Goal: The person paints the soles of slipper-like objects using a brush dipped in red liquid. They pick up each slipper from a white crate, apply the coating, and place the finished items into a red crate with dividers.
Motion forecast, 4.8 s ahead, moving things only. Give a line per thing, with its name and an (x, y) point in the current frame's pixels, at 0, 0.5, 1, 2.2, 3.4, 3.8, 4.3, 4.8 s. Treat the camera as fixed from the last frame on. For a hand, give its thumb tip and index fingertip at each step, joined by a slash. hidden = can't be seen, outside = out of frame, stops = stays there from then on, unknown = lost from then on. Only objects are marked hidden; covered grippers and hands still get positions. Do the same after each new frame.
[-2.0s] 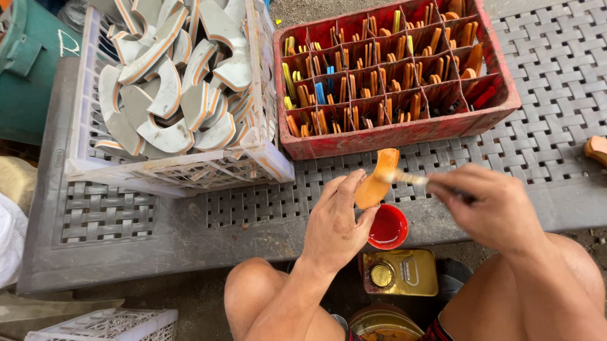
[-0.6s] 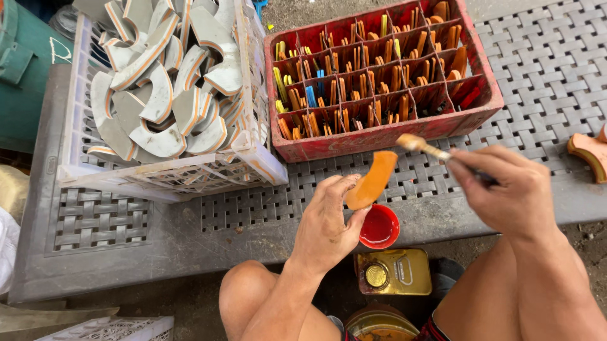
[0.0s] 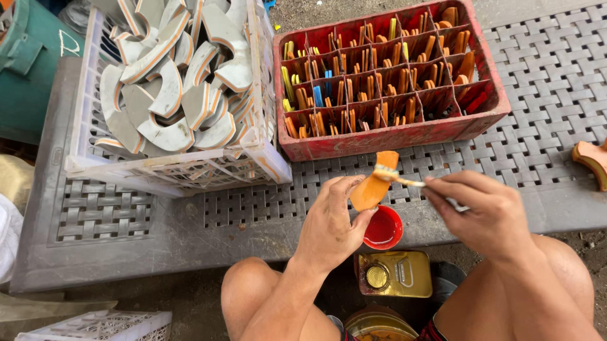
toothbrush with blue and white handle: (417, 184) (400, 206) (404, 219) (437, 194) (452, 181) (431, 208) (444, 172) (432, 181)
curved orange sole piece: (376, 183) (374, 181) (387, 215) (391, 206) (386, 204) (394, 205) (395, 208) (380, 181)
left hand: (373, 213)/(356, 180) (373, 212)/(353, 180) (364, 235)/(377, 196) (375, 219)/(404, 218) (375, 223)/(400, 219) (381, 227)/(408, 220) (385, 228)/(409, 225) (376, 203)/(362, 179)
right hand: (430, 194)/(430, 182) (419, 214)/(412, 201) (415, 228)/(398, 198) (440, 201)/(438, 203) (456, 189)/(455, 182) (444, 214)/(438, 199) (453, 182)/(454, 171) (442, 187)/(446, 172)

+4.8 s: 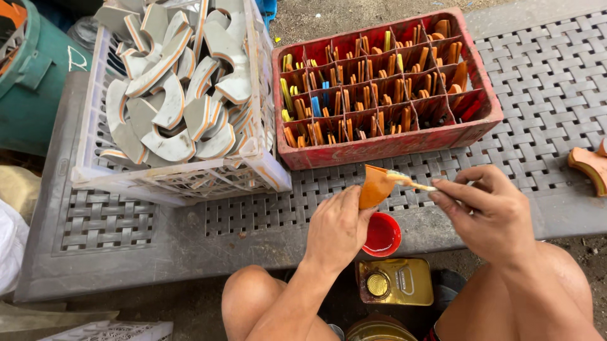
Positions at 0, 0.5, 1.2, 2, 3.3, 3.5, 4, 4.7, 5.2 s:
toothbrush with blue and white handle: (425, 188) (428, 182) (421, 193) (424, 197) (449, 200) (444, 212) (574, 116) (426, 82) (428, 94)
curved orange sole piece: (375, 188) (383, 190) (390, 196) (378, 186) (350, 190) (346, 188) (428, 126) hidden hidden
left hand: (372, 210)/(357, 186) (376, 215)/(365, 189) (374, 214)/(368, 192) (366, 210)/(357, 186) (354, 205)/(366, 188) (348, 204)/(360, 186) (377, 218)/(391, 181) (423, 255)/(433, 250) (426, 261)/(434, 256)
right hand: (434, 193)/(438, 178) (434, 189)/(437, 179) (433, 199)/(437, 187) (431, 202)/(435, 188) (383, 212)/(386, 195) (377, 209)/(377, 193) (467, 124)/(475, 110) (420, 120)/(423, 110) (425, 118)/(427, 113)

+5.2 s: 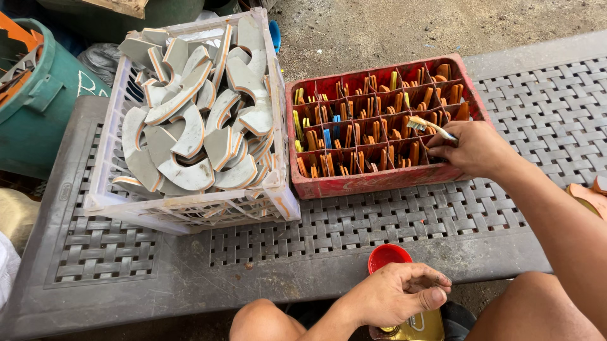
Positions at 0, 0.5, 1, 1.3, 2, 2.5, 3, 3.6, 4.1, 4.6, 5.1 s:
toothbrush with blue and white handle: (434, 129) (428, 132) (590, 154) (554, 174) (559, 174) (426, 195) (430, 199) (447, 196) (423, 240) (413, 276) (404, 285)
curved orange sole piece: (590, 200) (590, 200) (590, 200) (573, 189) (523, 205) (390, 219) (390, 210) (407, 225) (344, 191) (355, 198) (346, 195)
left hand: (443, 294)/(447, 288) (443, 299)/(445, 289) (438, 304)/(432, 288) (443, 308)/(433, 289) (424, 269)/(423, 256) (386, 234)/(375, 226) (384, 222)/(374, 219) (403, 258)/(392, 237) (354, 221)/(336, 202) (364, 226)/(348, 208) (360, 221)/(340, 205)
right hand: (432, 151)/(433, 146) (432, 147)/(431, 139) (568, 187)/(585, 177) (564, 190)/(575, 178) (524, 204)/(526, 184) (394, 220)/(392, 215) (410, 216)/(400, 198) (420, 217)/(405, 189) (439, 255)/(436, 236) (430, 285)/(421, 268) (425, 301)/(415, 284)

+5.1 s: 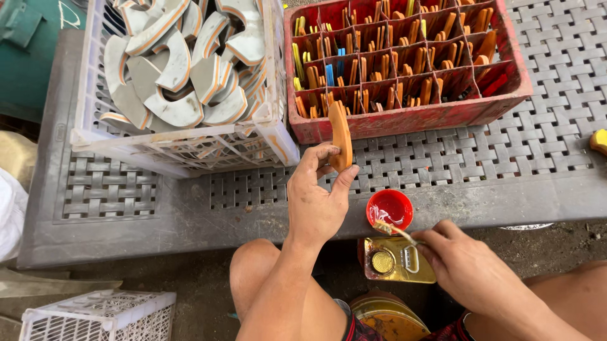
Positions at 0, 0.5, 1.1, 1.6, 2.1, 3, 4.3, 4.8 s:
toothbrush with blue and white handle: (402, 235) (520, 168) (439, 136) (413, 185) (427, 150) (498, 88) (420, 119) (436, 108)
curved orange sole piece: (340, 136) (355, 139) (384, 164) (386, 163) (385, 175) (392, 149) (373, 132) (383, 139)
left hand: (356, 166)/(335, 149) (353, 170)/(346, 155) (368, 195)/(370, 173) (367, 197)/(369, 168) (364, 201)/(374, 173) (391, 188)/(379, 159) (363, 168)/(356, 128) (365, 172)/(365, 129)
right hand: (423, 250)/(415, 234) (542, 176)/(526, 175) (438, 156)/(437, 134) (431, 186)/(425, 165) (434, 167)/(431, 150) (501, 104)/(512, 80) (434, 135)/(431, 116) (448, 119)/(445, 103)

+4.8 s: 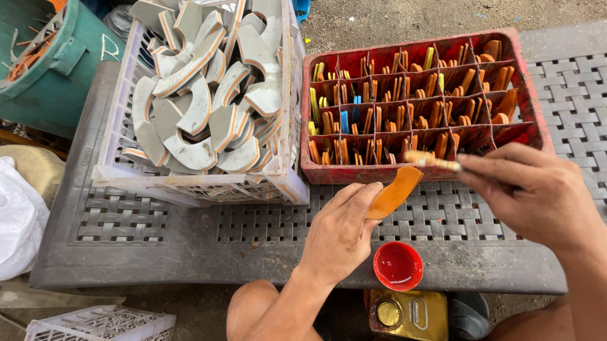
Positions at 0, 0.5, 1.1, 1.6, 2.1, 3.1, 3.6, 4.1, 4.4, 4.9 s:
toothbrush with blue and white handle: (451, 166) (421, 188) (412, 210) (420, 224) (439, 223) (458, 184) (442, 211) (480, 173) (456, 188) (447, 189)
curved orange sole piece: (395, 192) (383, 189) (383, 190) (395, 229) (395, 208) (400, 221) (408, 229) (399, 208) (392, 185) (395, 183)
left hand: (375, 221)/(377, 183) (378, 221)/(358, 172) (380, 224)/(357, 172) (382, 252)/(396, 189) (403, 238)/(404, 187) (386, 241)/(416, 237) (389, 246)/(420, 242) (391, 230)/(415, 216) (383, 211)/(374, 182) (376, 209)/(371, 178)
right hand: (463, 177)/(460, 162) (437, 204)/(431, 185) (438, 218)/(425, 200) (432, 238)/(415, 205) (414, 244)/(420, 208) (465, 197)/(467, 182) (459, 216)/(459, 200) (488, 179)/(494, 165) (471, 193)/(482, 176) (456, 199)/(464, 192)

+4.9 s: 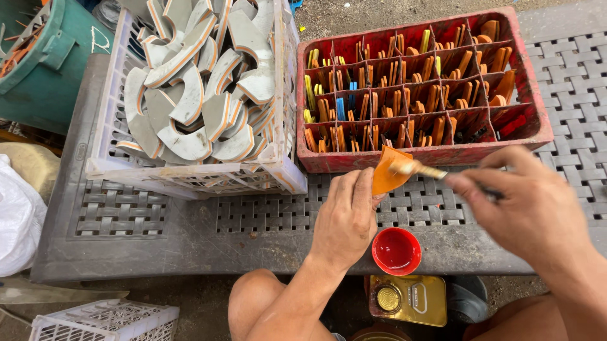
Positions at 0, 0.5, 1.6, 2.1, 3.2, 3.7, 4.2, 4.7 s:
toothbrush with blue and white handle: (442, 175) (461, 164) (454, 180) (441, 175) (421, 194) (479, 167) (554, 68) (462, 124)
curved orange sole piece: (390, 171) (391, 169) (397, 176) (394, 170) (359, 173) (369, 174) (498, 113) hidden
left hand: (372, 199)/(366, 168) (371, 195)/(365, 166) (386, 199)/(374, 172) (379, 195)/(370, 167) (353, 189)/(375, 170) (364, 189)/(378, 173) (420, 232)/(426, 231) (429, 247)/(430, 246)
right hand: (452, 186)/(459, 178) (469, 177)/(479, 165) (461, 182)/(470, 167) (456, 184)/(463, 171) (376, 215)/(387, 199) (401, 185)/(407, 166) (522, 100)/(521, 84) (493, 134)/(483, 124)

